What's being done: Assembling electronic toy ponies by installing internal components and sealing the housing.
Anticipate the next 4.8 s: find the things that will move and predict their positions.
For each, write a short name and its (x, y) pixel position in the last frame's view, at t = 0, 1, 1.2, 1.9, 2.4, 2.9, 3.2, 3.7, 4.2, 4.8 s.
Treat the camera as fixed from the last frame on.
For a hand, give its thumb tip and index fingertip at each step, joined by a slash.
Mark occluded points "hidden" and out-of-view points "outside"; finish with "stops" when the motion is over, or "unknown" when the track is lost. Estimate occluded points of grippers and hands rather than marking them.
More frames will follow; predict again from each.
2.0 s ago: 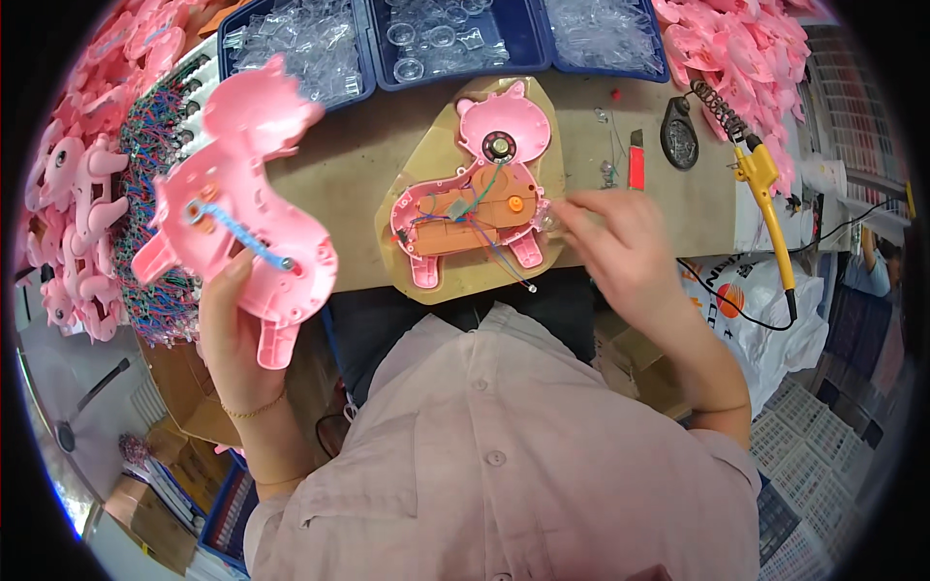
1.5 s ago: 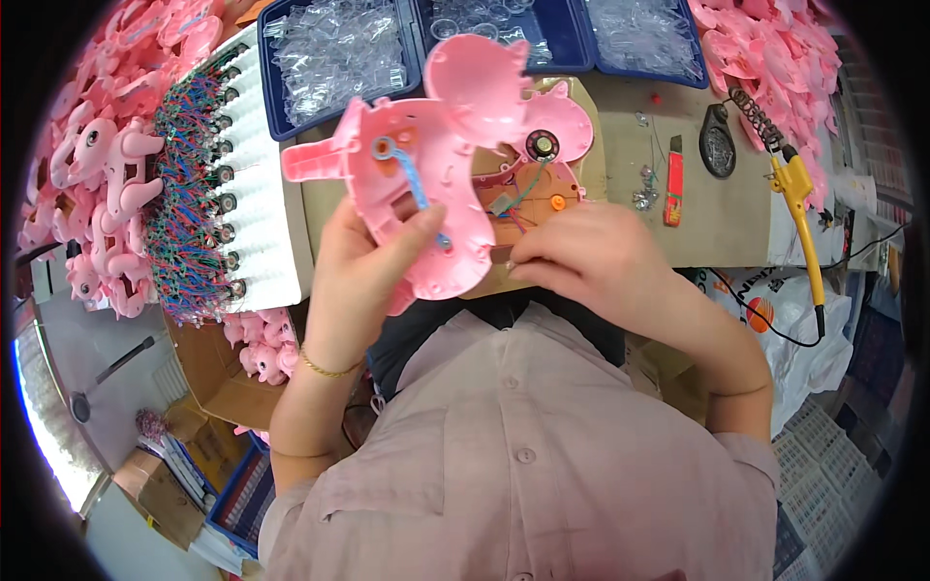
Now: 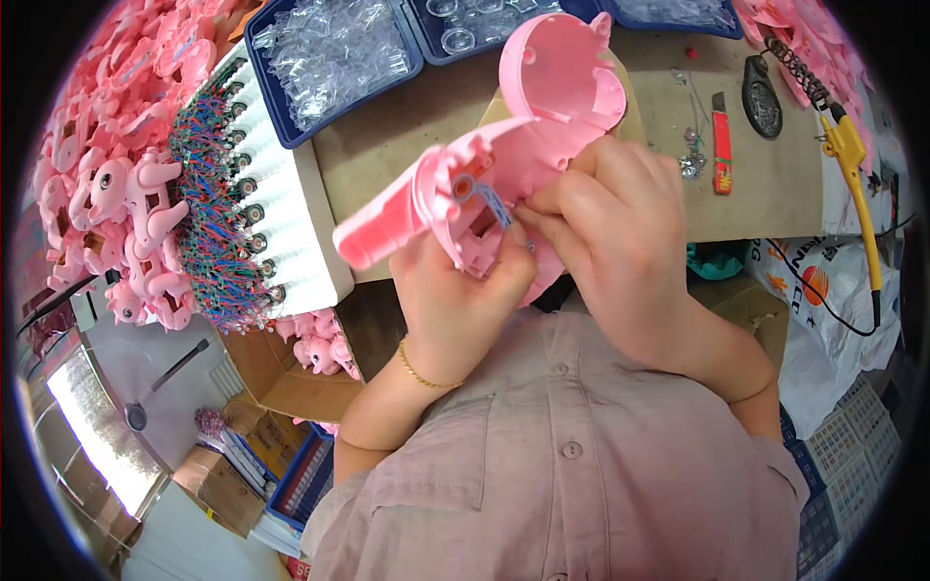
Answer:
pink pony shell half with blue strip: (501, 174) (583, 162) (564, 161) (513, 156) (509, 151) (471, 178) (496, 184) (576, 150) (529, 191) (536, 184)
left hand: (512, 235)/(490, 189) (529, 240)/(532, 193) (533, 256)/(535, 208) (524, 267)/(531, 221) (524, 266)/(542, 220) (523, 272)/(531, 246) (537, 274)/(545, 253) (553, 248)/(579, 201) (550, 270)/(567, 233) (468, 247)/(453, 210)
right hand: (542, 217)/(550, 206) (594, 212)/(539, 142) (576, 211)/(538, 148) (592, 230)/(607, 212) (592, 215)/(599, 204) (523, 205)/(504, 173) (525, 208)/(505, 135) (552, 180)/(540, 105) (571, 237)/(497, 160) (584, 231)/(504, 156)

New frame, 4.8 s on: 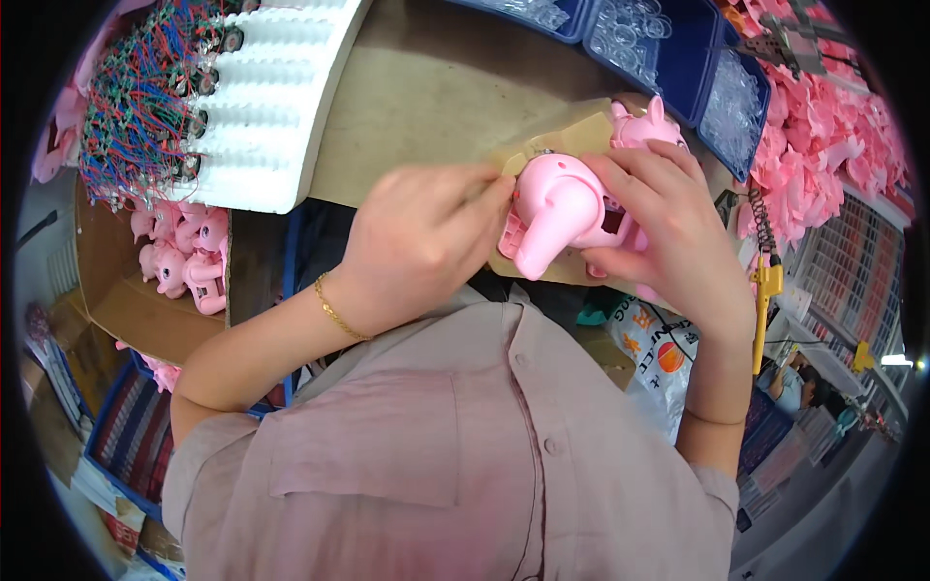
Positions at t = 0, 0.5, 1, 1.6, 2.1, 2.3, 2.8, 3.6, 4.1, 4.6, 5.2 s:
pink pony shell half with blue strip: (596, 200) (637, 203) (617, 198) (625, 195) (624, 205) (618, 204) (622, 204) (617, 194) (627, 185) (626, 196) (625, 199)
left hand: (494, 218)/(516, 177) (571, 263)/(668, 194) (565, 244)/(629, 188) (591, 248)/(641, 194) (558, 244)/(641, 194) (560, 246)/(640, 198) (568, 245)/(635, 189) (595, 236)/(621, 189) (592, 237)/(628, 193) (587, 252)/(635, 190) (597, 228)/(623, 173)
right hand: (606, 256)/(591, 163) (648, 277)/(644, 266) (643, 263)/(628, 275) (680, 196)/(668, 203) (610, 274)/(585, 291) (599, 266)/(576, 284) (645, 252)/(648, 232) (636, 105)/(631, 100) (673, 91)/(653, 98) (734, 113)/(709, 128) (663, 173)/(680, 149)

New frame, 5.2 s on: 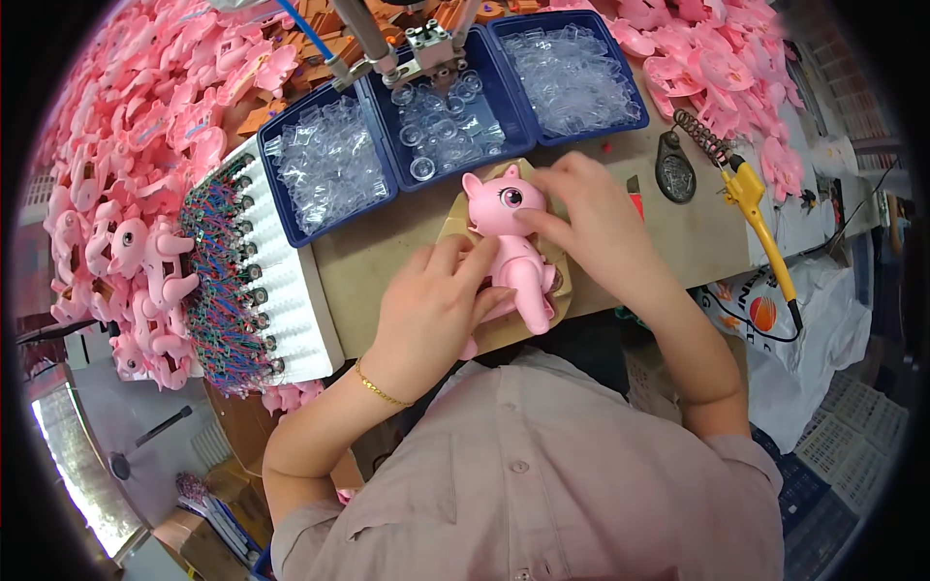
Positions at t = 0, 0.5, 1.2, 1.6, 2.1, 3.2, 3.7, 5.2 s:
pink pony shell half with blue strip: (509, 259) (509, 261) (508, 263) (508, 259) (513, 260) (506, 290) (490, 304) (560, 312)
pink pony shell half with electronics: hidden hidden hidden hidden hidden (540, 334) (518, 349) (611, 397)
left hand: (500, 295)/(490, 245) (496, 294)/(499, 248) (491, 295)/(505, 245) (493, 292)/(504, 242) (504, 301)/(480, 260) (504, 362)/(487, 313) (519, 370)/(512, 326) (533, 363)/(522, 278)
right hand: (529, 212)/(537, 174) (526, 202)/(526, 187) (470, 113)/(463, 126) (491, 123)/(491, 128) (475, 182)/(490, 174) (681, 288)/(521, 256) (595, 265)/(514, 276) (528, 442)/(627, 271)

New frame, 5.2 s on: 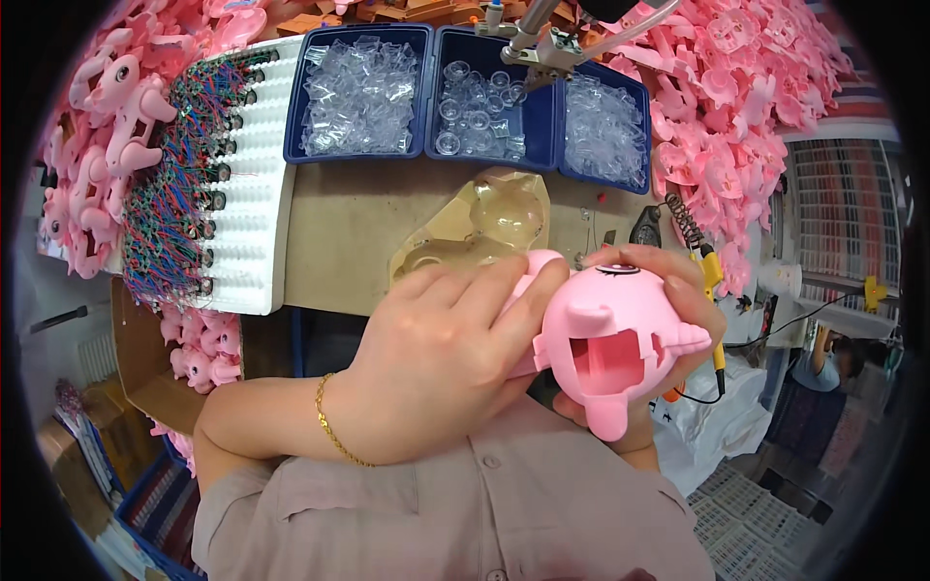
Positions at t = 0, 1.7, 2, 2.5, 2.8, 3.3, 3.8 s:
pink pony shell half with blue strip: (589, 305) (532, 277) (527, 280) (521, 299) (496, 320) (505, 320) (504, 316)
pink pony shell half with electronics: (610, 389) (563, 342) (553, 341) (544, 357) (518, 372) (518, 382) (521, 373)
left hand: (523, 352)/(557, 268) (474, 354)/(482, 273) (467, 361)/(472, 290) (471, 381)/(464, 319) (464, 395)/(458, 339) (467, 404)/(472, 350) (459, 392)/(461, 318)
right hand: (530, 420)/(672, 282) (547, 372)/(620, 286) (595, 304)/(628, 277) (572, 330)/(608, 290) (542, 428)/(580, 372) (523, 410)/(557, 283) (533, 374)/(580, 316)

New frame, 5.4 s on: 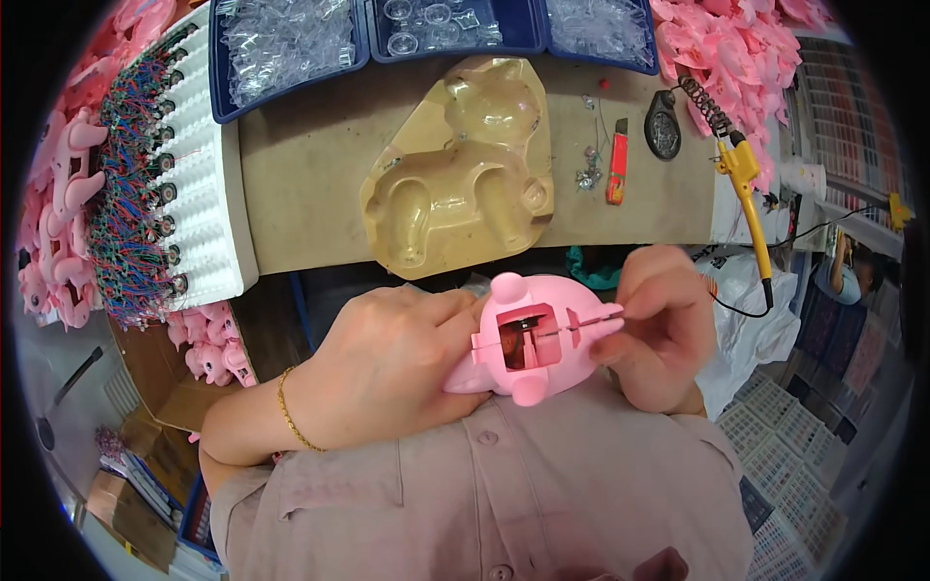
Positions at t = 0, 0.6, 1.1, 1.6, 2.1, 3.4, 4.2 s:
pink pony shell half with blue strip: (530, 302) (535, 249) (539, 247) (518, 272) (484, 86) (539, 315) (470, 301)
pink pony shell half with electronics: (545, 370) (552, 319) (566, 337) (537, 350) (553, 188) (562, 394) (497, 392)
left hand: (476, 388)/(483, 327) (484, 360)/(493, 294) (549, 381)/(538, 186) (510, 362)/(496, 239) (529, 198)/(424, 42) (540, 409)/(525, 275) (483, 454)/(407, 277)
right hand: (567, 374)/(619, 312) (514, 371)/(527, 208) (533, 401)/(553, 230) (556, 361)/(578, 308) (487, 298)/(585, 73) (625, 425)/(588, 330) (526, 445)/(542, 248)

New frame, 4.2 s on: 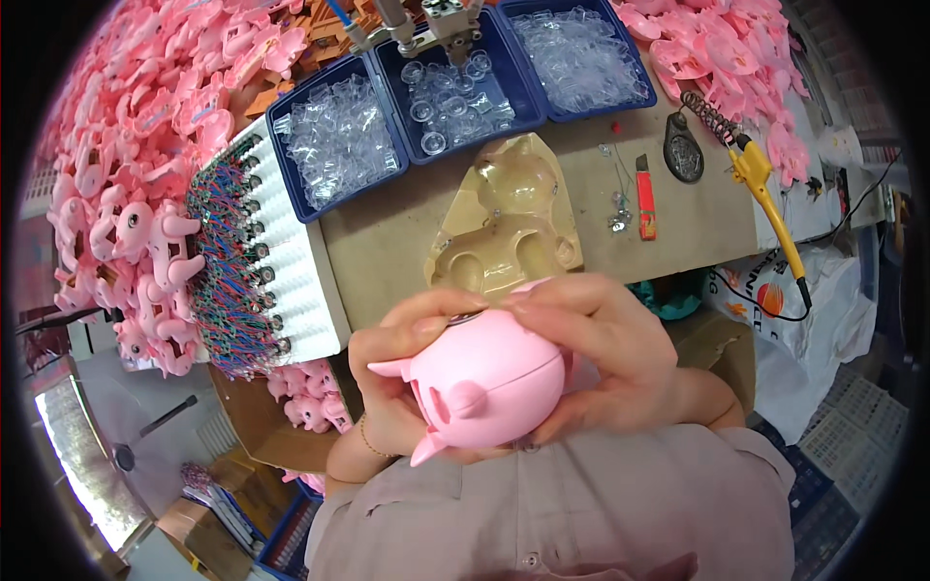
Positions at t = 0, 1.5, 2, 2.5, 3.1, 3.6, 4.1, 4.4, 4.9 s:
pink pony shell half with blue strip: (480, 349) (500, 253) (499, 270) (515, 390) (506, 346) (486, 297) (496, 372) (498, 387) (501, 368)
pink pony shell half with electronics: (501, 410) (519, 306) (557, 265) (582, 383) (568, 335) (550, 292) (556, 366) (559, 382) (570, 355)
left hand: (508, 462)/(430, 337) (540, 334)/(520, 257) (463, 275)/(481, 230) (531, 458)/(556, 397) (522, 395)/(544, 338) (487, 331)/(490, 239) (515, 445)/(522, 291) (516, 463)/(532, 309) (523, 458)/(522, 273)
right hand: (533, 453)/(519, 309) (570, 187)/(521, 197) (578, 267)/(524, 253) (576, 434)/(529, 402) (555, 382)/(516, 346) (526, 341)/(505, 255) (575, 424)/(506, 305) (570, 458)/(506, 325) (580, 418)/(503, 292)

